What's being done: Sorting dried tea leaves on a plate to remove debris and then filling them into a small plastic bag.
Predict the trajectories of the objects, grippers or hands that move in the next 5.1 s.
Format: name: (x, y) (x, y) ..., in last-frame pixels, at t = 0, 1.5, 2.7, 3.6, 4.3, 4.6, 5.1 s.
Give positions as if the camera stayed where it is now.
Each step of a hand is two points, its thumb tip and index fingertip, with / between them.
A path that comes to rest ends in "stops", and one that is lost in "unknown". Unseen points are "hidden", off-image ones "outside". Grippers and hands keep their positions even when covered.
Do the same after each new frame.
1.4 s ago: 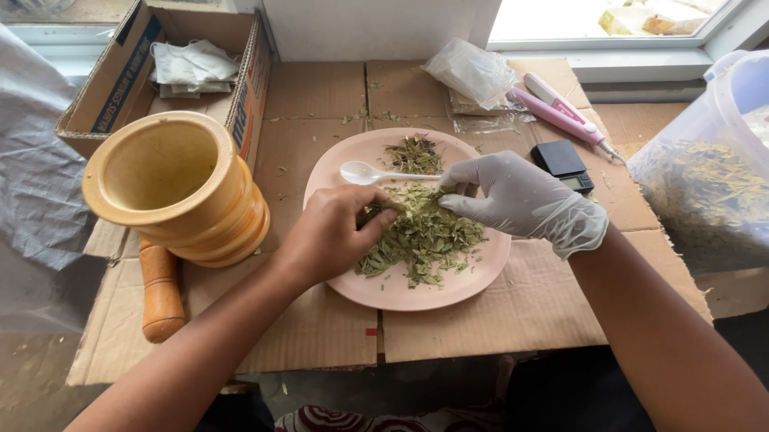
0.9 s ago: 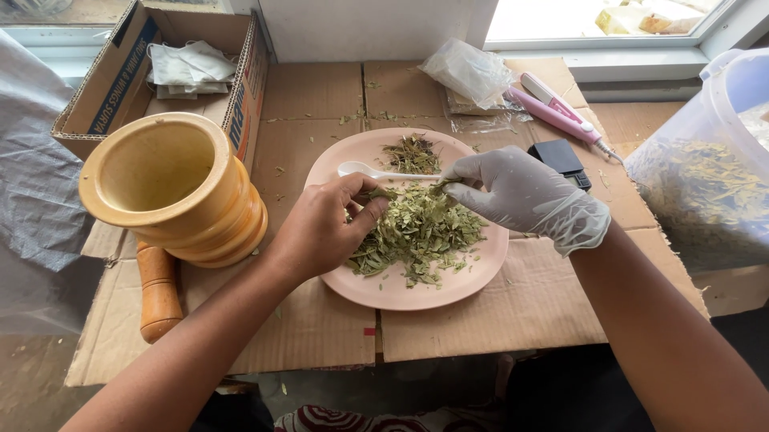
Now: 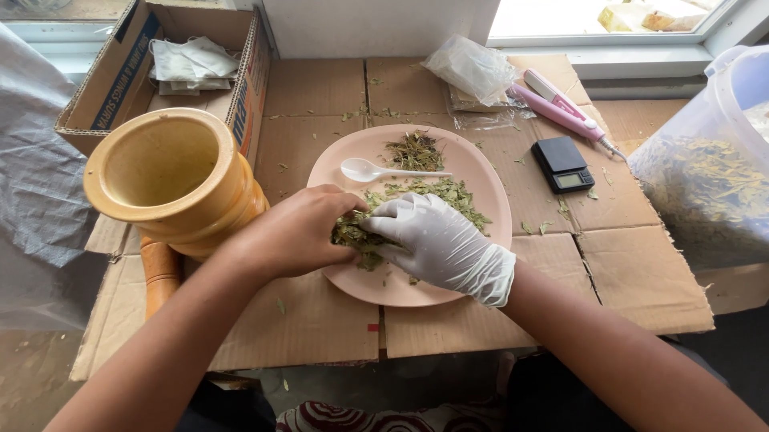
pile of dried green tea leaves: (390, 222) (402, 231) (398, 233) (401, 233) stops
left hand: (355, 255)/(364, 219) (370, 209)/(385, 192) (370, 216)/(383, 200) (369, 254)/(365, 248) (393, 225)/(394, 201) (393, 227)/(398, 201) (372, 218)/(375, 205)
right hand: (379, 250)/(367, 226) (401, 214)/(388, 191) (412, 208)/(403, 197) (411, 223)/(412, 214) (416, 226)/(409, 216) (415, 227)/(406, 216) (426, 161)/(419, 160)

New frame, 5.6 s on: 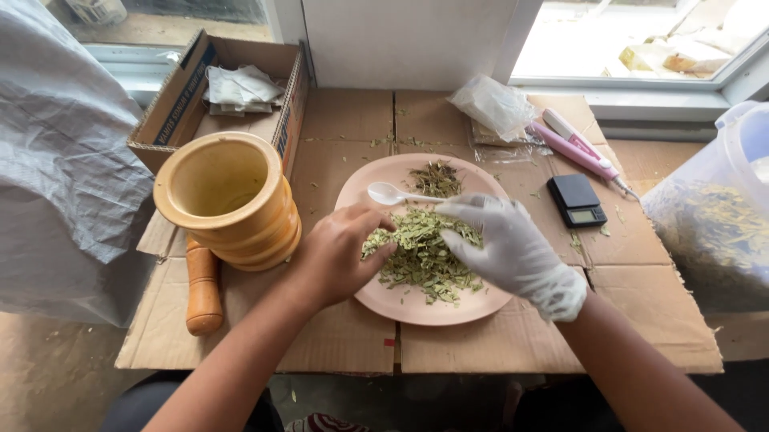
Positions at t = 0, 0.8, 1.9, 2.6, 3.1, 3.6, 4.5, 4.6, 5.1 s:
left hand: (391, 247)/(393, 231) (391, 272)/(395, 254) (405, 246)/(404, 247) (384, 250)/(392, 241) (411, 266)/(403, 256) (409, 263)/(406, 257) (417, 258)/(413, 253) (416, 257)/(412, 251) (407, 257)/(409, 239)
right hand: (440, 232)/(426, 213) (444, 278)/(432, 253) (429, 263)/(426, 238) (446, 268)/(439, 248) (445, 272)/(438, 250) (446, 271)/(438, 250) (426, 255)/(429, 252) (429, 252)/(431, 249) (437, 221)/(434, 222)

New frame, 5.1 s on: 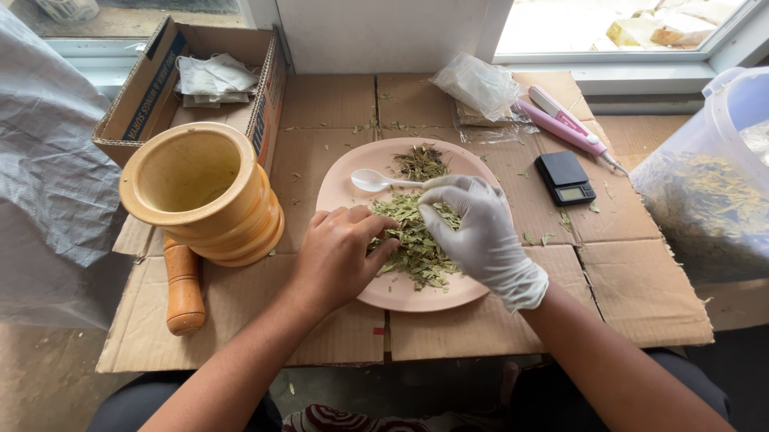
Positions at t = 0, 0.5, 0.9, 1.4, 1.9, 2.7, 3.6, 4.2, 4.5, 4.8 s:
left hand: (393, 244)/(394, 226) (390, 253)/(391, 233) (399, 255)/(401, 216) (403, 244)/(408, 227) (384, 231)/(390, 219) (373, 255)/(377, 234) (372, 255)/(378, 226) (397, 252)/(396, 245) (397, 254)/(394, 248) (393, 246)/(390, 240)
right hand: (422, 206)/(418, 207) (422, 156)/(415, 149) (431, 214)/(420, 195) (427, 248)/(411, 217) (429, 218)/(408, 195) (442, 245)/(427, 208) (394, 269)/(404, 262) (414, 254)/(424, 250) (410, 253)/(422, 248) (409, 243)/(410, 230)

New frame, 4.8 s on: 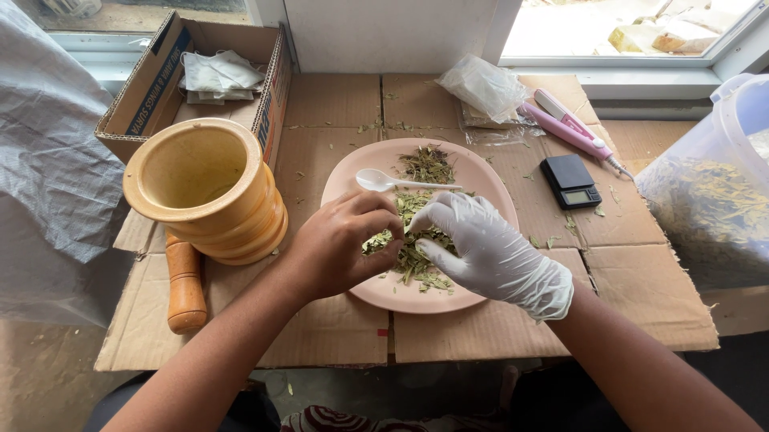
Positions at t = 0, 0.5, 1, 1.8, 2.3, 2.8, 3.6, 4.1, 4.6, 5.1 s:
left hand: (400, 246)/(397, 240) (395, 238)/(390, 228) (411, 282)/(403, 272) (397, 247)/(397, 231) (387, 228)/(390, 216) (405, 270)/(400, 225) (410, 263)/(402, 226) (409, 230)/(405, 223) (406, 224)/(402, 219) (405, 220)/(400, 218)
right hand: (416, 244)/(417, 231) (422, 209)/(418, 211) (436, 170)/(442, 153) (424, 243)/(420, 230) (424, 233)/(427, 229) (426, 260)/(415, 207) (426, 219)/(420, 218) (421, 224)/(420, 215) (422, 226)/(412, 184) (418, 221)/(419, 215)

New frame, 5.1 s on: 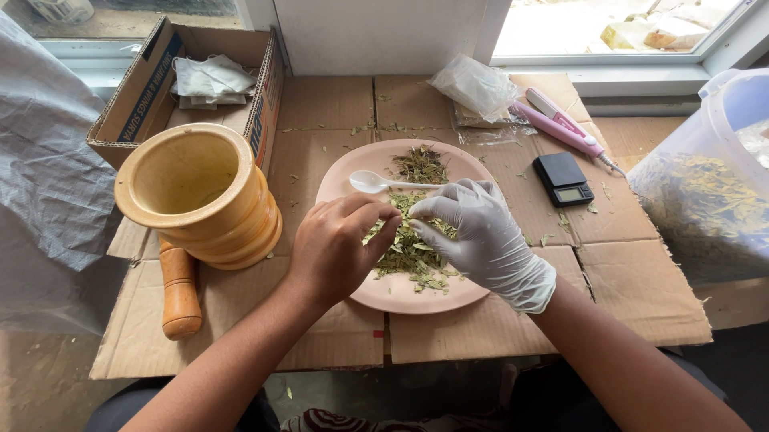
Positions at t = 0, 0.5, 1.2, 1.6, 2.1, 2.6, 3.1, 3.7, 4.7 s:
left hand: (399, 221)/(393, 219) (391, 214)/(388, 207) (372, 261)/(381, 222) (366, 254)/(373, 237) (401, 261)/(403, 224) (384, 220)/(385, 197) (383, 218)/(385, 199) (367, 250)/(388, 198) (380, 249)/(391, 210)
right hand: (412, 222)/(412, 215) (424, 178)/(423, 178) (464, 222)/(438, 199) (452, 252)/(429, 201) (418, 261)/(411, 213) (435, 207)/(427, 182) (435, 215)/(427, 192) (434, 229)/(424, 197) (440, 242)/(430, 196)

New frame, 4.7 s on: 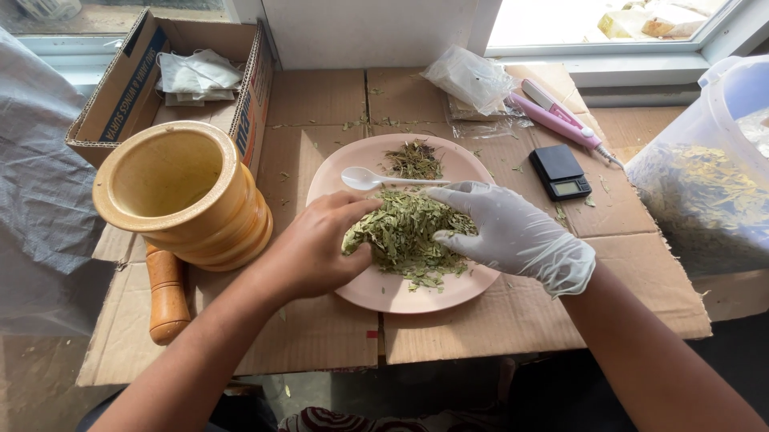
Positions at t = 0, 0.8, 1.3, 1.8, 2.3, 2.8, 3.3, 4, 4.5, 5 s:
translucent plastic bag with white contents: (470, 78) (470, 78) (470, 78) (470, 78) (470, 78) (470, 78) (470, 78) (464, 74) (438, 78) (404, 107)
left hand: (372, 248)/(383, 206) (384, 258)/(400, 209) (376, 250)/(394, 222) (377, 253)/(386, 242) (377, 253)/(383, 242) (382, 252)/(386, 241) (399, 246)/(399, 231) (446, 143)/(463, 104) (441, 144)/(448, 42) (405, 144)/(402, 82)
right hand: (434, 239)/(423, 192) (419, 236)/(394, 207) (419, 235)/(403, 216) (406, 256)/(411, 250) (422, 238)/(424, 226) (423, 235)/(422, 219) (417, 230)/(409, 222) (499, 110)/(475, 73) (457, 92)/(463, 82) (422, 97)/(428, 81)

